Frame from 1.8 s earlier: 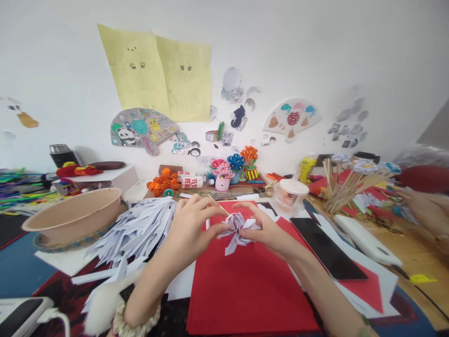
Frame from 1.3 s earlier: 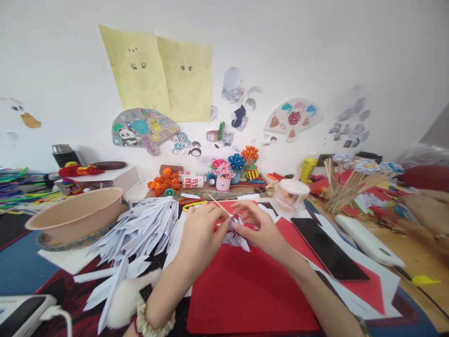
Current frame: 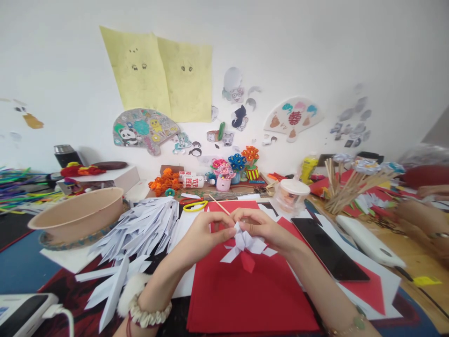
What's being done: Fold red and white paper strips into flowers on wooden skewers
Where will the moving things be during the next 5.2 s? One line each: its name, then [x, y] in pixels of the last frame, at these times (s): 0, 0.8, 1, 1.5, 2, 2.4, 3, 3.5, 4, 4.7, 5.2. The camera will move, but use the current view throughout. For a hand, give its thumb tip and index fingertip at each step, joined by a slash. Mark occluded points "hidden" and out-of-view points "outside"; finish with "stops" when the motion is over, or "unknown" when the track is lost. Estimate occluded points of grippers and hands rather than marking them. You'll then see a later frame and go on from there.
white and red paper flower: [243, 242] [238, 216] [238, 217] [237, 215] [236, 216] [239, 215] [235, 224] [238, 218] [237, 220] [237, 229] [239, 225]
left hand: [239, 230]/[238, 237] [221, 211]/[226, 205] [220, 215]/[225, 211] [223, 217]/[222, 214] [224, 219]/[227, 225] [227, 215]/[231, 215] [225, 207]/[228, 215] [229, 217]/[228, 214] [225, 215]/[228, 217] [230, 219]/[227, 218] [229, 218]/[228, 217]
right hand: [238, 226]/[235, 229] [236, 224]/[239, 200] [236, 229]/[239, 198] [237, 226]/[240, 198] [231, 220]/[234, 210] [239, 214]/[244, 197] [233, 220]/[233, 203] [236, 217]/[241, 199] [238, 216]/[240, 200] [234, 224]/[235, 209] [236, 221]/[237, 206]

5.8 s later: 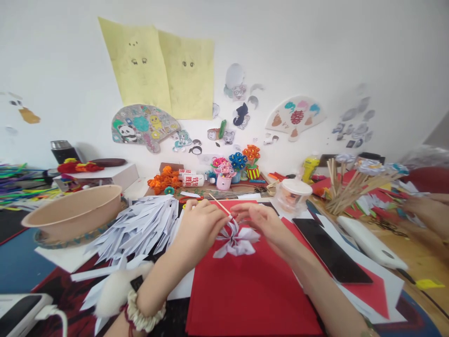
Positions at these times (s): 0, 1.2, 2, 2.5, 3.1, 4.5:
white and red paper flower: [236, 241] [234, 242] [239, 244] [232, 243] [232, 237] [228, 228]
left hand: [228, 218]/[224, 227] [229, 229]/[227, 231] [230, 240]/[229, 246] [228, 229]/[225, 237] [228, 226]/[223, 233] [232, 222]/[222, 226]
right hand: [244, 212]/[232, 213] [234, 230]/[230, 232] [234, 243]/[233, 240] [237, 233]/[230, 230] [232, 229]/[232, 225] [234, 227]/[229, 220]

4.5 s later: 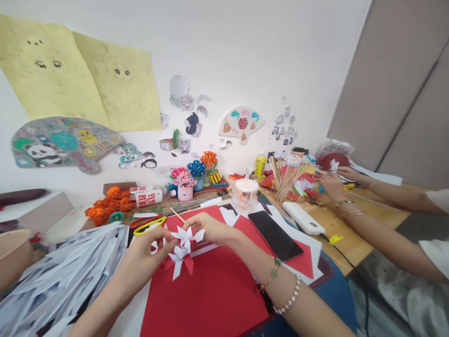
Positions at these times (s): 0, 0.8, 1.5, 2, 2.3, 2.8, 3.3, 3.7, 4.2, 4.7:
white and red paper flower: [182, 249] [187, 252] [178, 232] [176, 255] [179, 259] [181, 238] [183, 252] [187, 249] [186, 242] [190, 233]
folded red paper strip: hidden hidden hidden hidden hidden hidden hidden [168, 248] [168, 244] [164, 232]
left hand: [182, 242]/[175, 249] [183, 240]/[181, 246] [164, 226]/[165, 230] [167, 244]/[167, 248] [167, 246]/[172, 242] [166, 241]/[168, 247] [173, 243]/[175, 250] [169, 241]/[169, 249] [159, 237]/[164, 242] [138, 233]/[145, 239]
right hand: [190, 245]/[184, 239] [188, 250]/[184, 240] [193, 208]/[181, 210] [175, 255]/[169, 223] [177, 262]/[168, 225] [187, 217]/[181, 213] [182, 251]/[176, 239] [184, 248]/[186, 241] [183, 251]/[179, 229] [188, 235]/[188, 218]

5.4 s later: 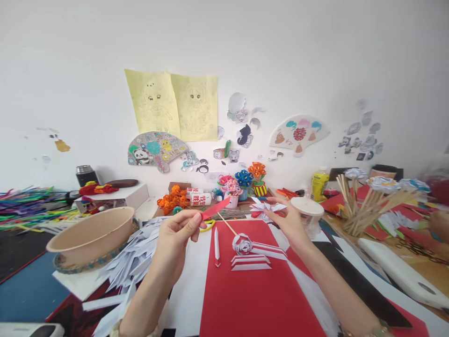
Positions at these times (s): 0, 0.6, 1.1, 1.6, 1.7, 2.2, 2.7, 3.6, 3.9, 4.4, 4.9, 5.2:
white and red paper flower: [261, 209] [263, 213] [264, 209] [248, 223] [248, 228] [243, 223] [244, 233] [254, 256] [258, 260] [259, 266] [253, 262] [255, 259]
folded red paper strip: [215, 209] [230, 223] [209, 221] [234, 224] [234, 227] [226, 227] [230, 229] [241, 246] [243, 250] [244, 255] [238, 255] [231, 246]
left hand: [203, 216]/[204, 219] [215, 237]/[229, 236] [211, 220]/[206, 208] [235, 232]/[234, 231] [233, 230]/[232, 231] [229, 224]/[229, 241] [229, 235]/[231, 223] [236, 242]/[238, 240] [234, 248]/[236, 250] [237, 249]/[236, 255] [234, 248]/[239, 258] [222, 238]/[226, 247]
right hand: [263, 209]/[267, 200] [263, 215]/[265, 205] [268, 207]/[269, 206] [253, 221]/[250, 217] [254, 220]/[249, 222] [251, 241]/[244, 217] [248, 236]/[244, 223] [252, 253]/[230, 224] [258, 258]/[228, 234] [258, 265]/[227, 242] unknown

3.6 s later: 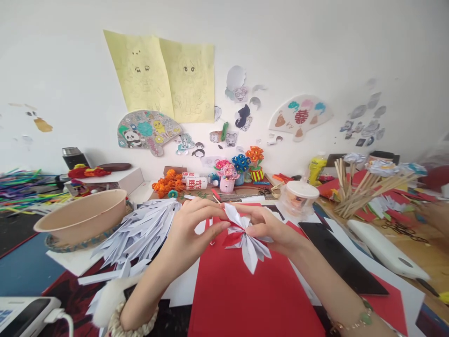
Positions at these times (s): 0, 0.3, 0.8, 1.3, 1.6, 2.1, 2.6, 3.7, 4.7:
white and red paper flower: [246, 236] [249, 239] [250, 245] [245, 241] [247, 238] [256, 206] [263, 204] hidden [256, 201]
folded red paper strip: [233, 226] [234, 230] [236, 235] [229, 234] [222, 226] [213, 192] [225, 195] [239, 206] [261, 274]
left hand: [228, 222]/[230, 220] [225, 228]/[227, 230] [228, 229]/[227, 234] [225, 228]/[230, 237] [213, 218]/[217, 227] [197, 201]/[192, 204] [208, 207]/[202, 217] [229, 225]/[229, 202] [254, 284]/[260, 293]
right hand: [244, 233]/[223, 206] [250, 237]/[221, 215] [249, 244]/[219, 223] unknown

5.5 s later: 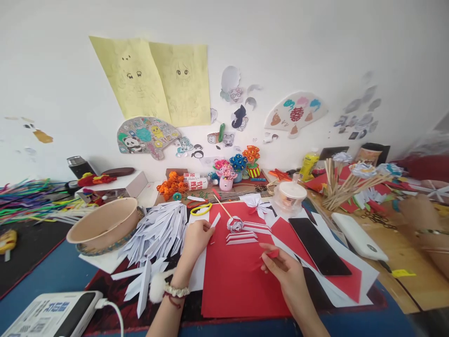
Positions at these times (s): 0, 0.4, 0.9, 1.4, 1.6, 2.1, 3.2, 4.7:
folded red paper strip: [266, 257] [258, 253] [246, 254] [247, 244] [240, 235] [240, 233] [242, 235] [219, 242]
folded white and red paper strip: [214, 224] [217, 224] [216, 223] [216, 225] [216, 226] [216, 226] [219, 222] [223, 242]
left hand: [211, 228]/[211, 232] [215, 230]/[214, 231] [212, 229]/[211, 233] [216, 231]/[215, 233] [235, 244]/[236, 246] [206, 222]/[206, 226] [210, 232]/[213, 235] [219, 245]/[215, 265]
right hand: [263, 255]/[260, 247] [260, 249]/[255, 244] [251, 245]/[245, 243] [246, 241]/[240, 239] [242, 232]/[237, 227] [245, 228]/[239, 227] [246, 231]/[240, 229] [221, 238]/[230, 257]

